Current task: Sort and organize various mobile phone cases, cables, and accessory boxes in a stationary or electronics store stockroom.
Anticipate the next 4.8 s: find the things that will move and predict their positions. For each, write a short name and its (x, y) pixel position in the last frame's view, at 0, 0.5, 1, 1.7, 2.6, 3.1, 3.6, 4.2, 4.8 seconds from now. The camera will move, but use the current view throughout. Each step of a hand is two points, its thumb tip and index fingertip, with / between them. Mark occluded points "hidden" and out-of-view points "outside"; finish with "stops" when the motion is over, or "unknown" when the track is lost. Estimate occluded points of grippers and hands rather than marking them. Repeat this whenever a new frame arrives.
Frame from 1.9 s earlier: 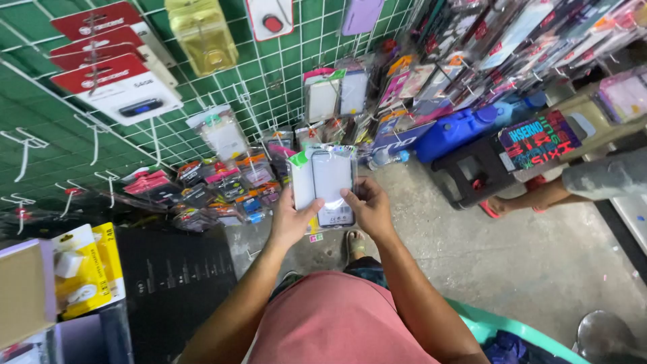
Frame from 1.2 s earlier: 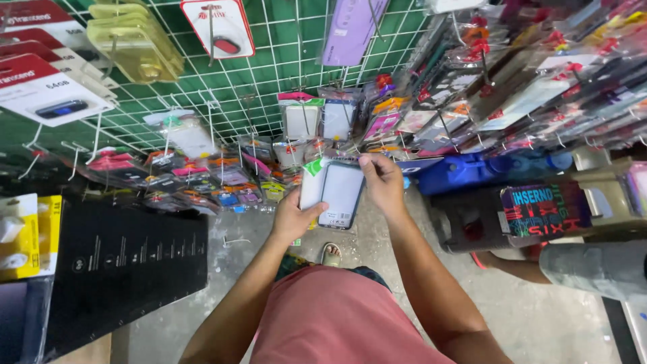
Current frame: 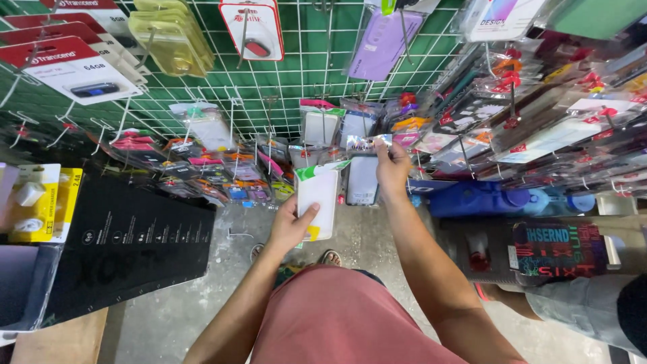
blue-rimmed phone case in clear bag: (363, 178) (353, 154) (347, 138) (353, 126) stops
white phone case with green header: (317, 202) (309, 205) (299, 199) (329, 205) (333, 192) (328, 184) (333, 184) (328, 162) (329, 137)
left hand: (317, 205)/(317, 196) (309, 208)/(310, 200) (299, 203)/(301, 199) (328, 198)/(329, 197) (330, 215)/(325, 200) (326, 205)/(319, 192) (327, 206)/(322, 194) (322, 184)/(304, 153) (320, 161)/(313, 138)
right hand: (380, 141)/(375, 146) (376, 128)/(373, 138) (371, 116)/(370, 131) (348, 190)/(356, 153) (351, 149)/(347, 151) (342, 138)/(338, 142) (349, 138)/(344, 142) (348, 137)/(345, 137) (343, 154)/(352, 137)

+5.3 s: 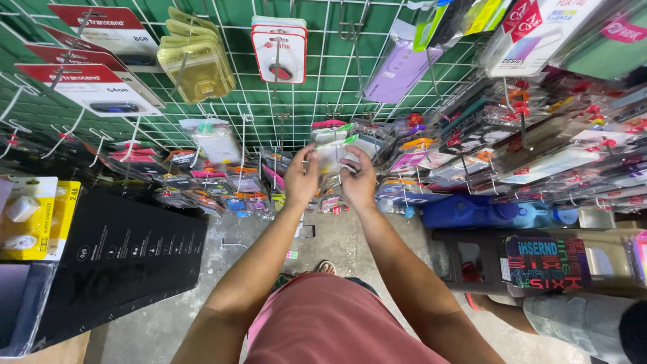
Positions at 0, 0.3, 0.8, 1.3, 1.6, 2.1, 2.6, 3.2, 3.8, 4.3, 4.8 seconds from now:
white phone case with green header: (331, 154) (330, 152) (307, 149) stops
left hand: (316, 156)/(313, 145) (320, 158)/(307, 137) (316, 186)/(314, 168) (291, 235)/(291, 218) (248, 272)/(249, 258) outside outside outside outside outside outside
right hand: (343, 169)/(347, 148) (342, 168)/(348, 140) (349, 191)/(352, 167) (325, 221)/(323, 200) (281, 260)/(274, 241) outside/(158, 363) outside outside outside outside outside

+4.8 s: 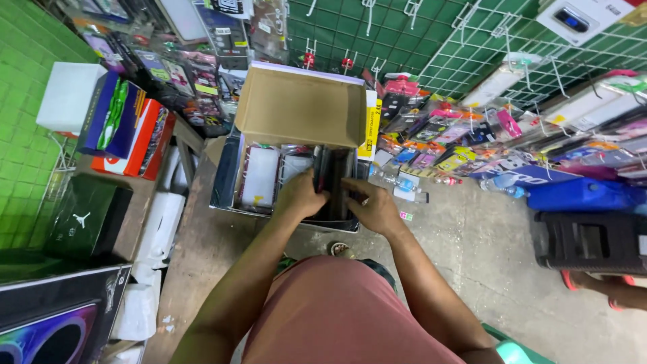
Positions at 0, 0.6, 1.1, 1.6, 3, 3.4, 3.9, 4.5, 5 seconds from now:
black-rimmed phone case with blue sticker: (335, 180) (332, 167) (339, 174) (336, 169) (345, 210) (388, 265) (473, 295) (529, 283) (556, 222)
clear phone case with black corners: (325, 177) hidden hidden (305, 159) (342, 228) (392, 255) (451, 287) (483, 257) (539, 205)
left hand: (327, 193)/(313, 175) (321, 191)/(318, 170) (309, 168)/(322, 165) (312, 181)/(310, 158) (276, 178)/(327, 191) (384, 266)/(399, 256) (462, 301)/(464, 277) (483, 258)/(480, 245) (540, 230)/(537, 215)
right hand: (348, 202)/(344, 178) (345, 196)/(346, 177) (363, 188)/(357, 170) (348, 193)/(356, 174) (382, 206)/(400, 187) (420, 240)/(437, 219) (514, 253)/(508, 253) (574, 247)/(567, 247) (596, 193)/(589, 194)

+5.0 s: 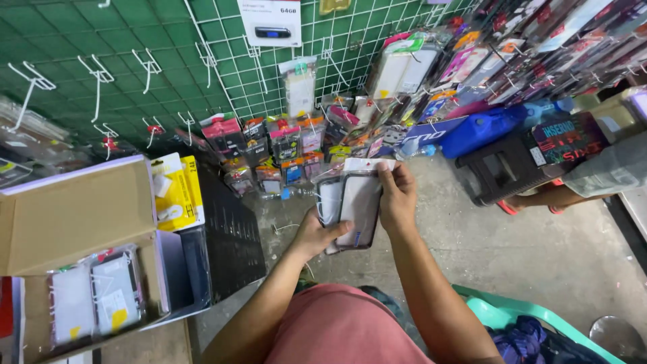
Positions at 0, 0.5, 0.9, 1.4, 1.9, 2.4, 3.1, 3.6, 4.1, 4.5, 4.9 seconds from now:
black-rimmed phone case with blue sticker: (359, 209) (365, 160) (388, 112) (382, 99) (367, 99) (345, 63) (339, 62) (357, 41) stops
clear phone case with black corners: (331, 204) (334, 170) (339, 145) (336, 148) (330, 144) (325, 141) (328, 140) (349, 140) (354, 133) (353, 127) (350, 96)
left hand: (350, 224)/(349, 207) (355, 175)/(350, 164) (356, 132)/(351, 129) (353, 130)/(347, 126) (345, 123)/(339, 118) (335, 123)/(332, 116) (334, 115)/(334, 113) (357, 116)/(356, 118) (359, 115)/(357, 118) (352, 119)/(340, 114) (360, 102)/(338, 82)
right hand: (383, 165)/(379, 167) (385, 127)/(380, 125) (395, 80)/(389, 81) (376, 69)/(373, 74) (364, 70)/(361, 75) (356, 53)/(351, 60) (356, 73)/(354, 60) (377, 78)/(373, 66) (372, 70)/(370, 74) (372, 70)/(371, 72) (367, 60)/(366, 63)

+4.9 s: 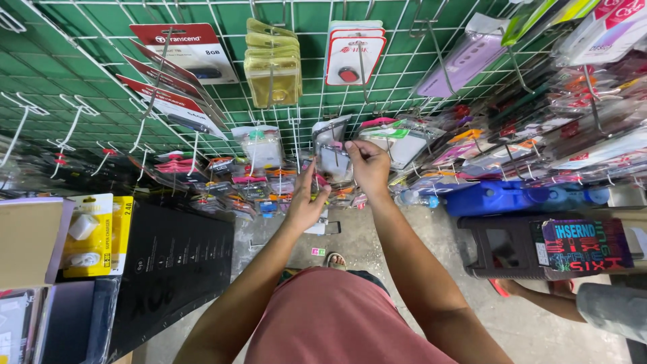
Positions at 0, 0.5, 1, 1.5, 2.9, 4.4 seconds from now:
clear phone case with black corners: (335, 163) (331, 148) stops
left hand: (329, 188)/(312, 159) (335, 166)/(322, 138) (335, 180)/(329, 160) (323, 222)/(318, 201) outside/(226, 361) outside
right hand: (349, 144)/(350, 145) (348, 152)/(349, 122) (353, 174)/(357, 142) (342, 202)/(341, 184) outside/(258, 344) outside/(50, 362)

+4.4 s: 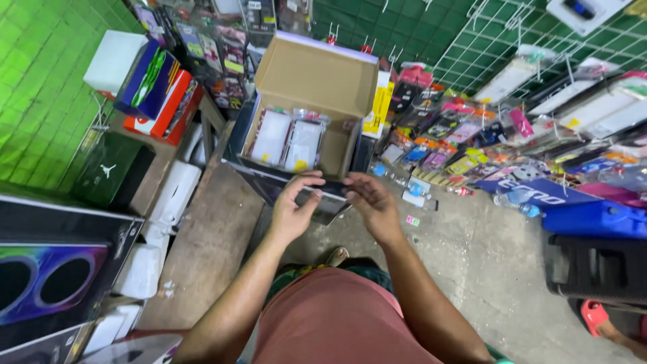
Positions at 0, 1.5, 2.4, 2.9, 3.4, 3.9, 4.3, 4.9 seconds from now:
dark-rimmed phone case with yellow sticker: (303, 145) (315, 146) (325, 143) (328, 158) (365, 181) (441, 233) (481, 238) (560, 195)
pink phone case in clear bag: hidden hidden (302, 134) (297, 143) (336, 168) (410, 219) (444, 223) (525, 177)
left hand: (320, 193)/(322, 182) (313, 152)/(311, 136) (309, 139)/(308, 128) (294, 130)/(305, 128) (347, 184)/(356, 168) (426, 237)/(425, 215) (460, 242)/(455, 220) (535, 200)/(535, 181)
right hand: (351, 195)/(352, 177) (325, 154)/(339, 135) (327, 143)/(333, 131) (331, 158)/(336, 145) (373, 173)/(377, 163) (471, 207)/(478, 199) (520, 210)/(510, 209) (602, 169)/(589, 169)

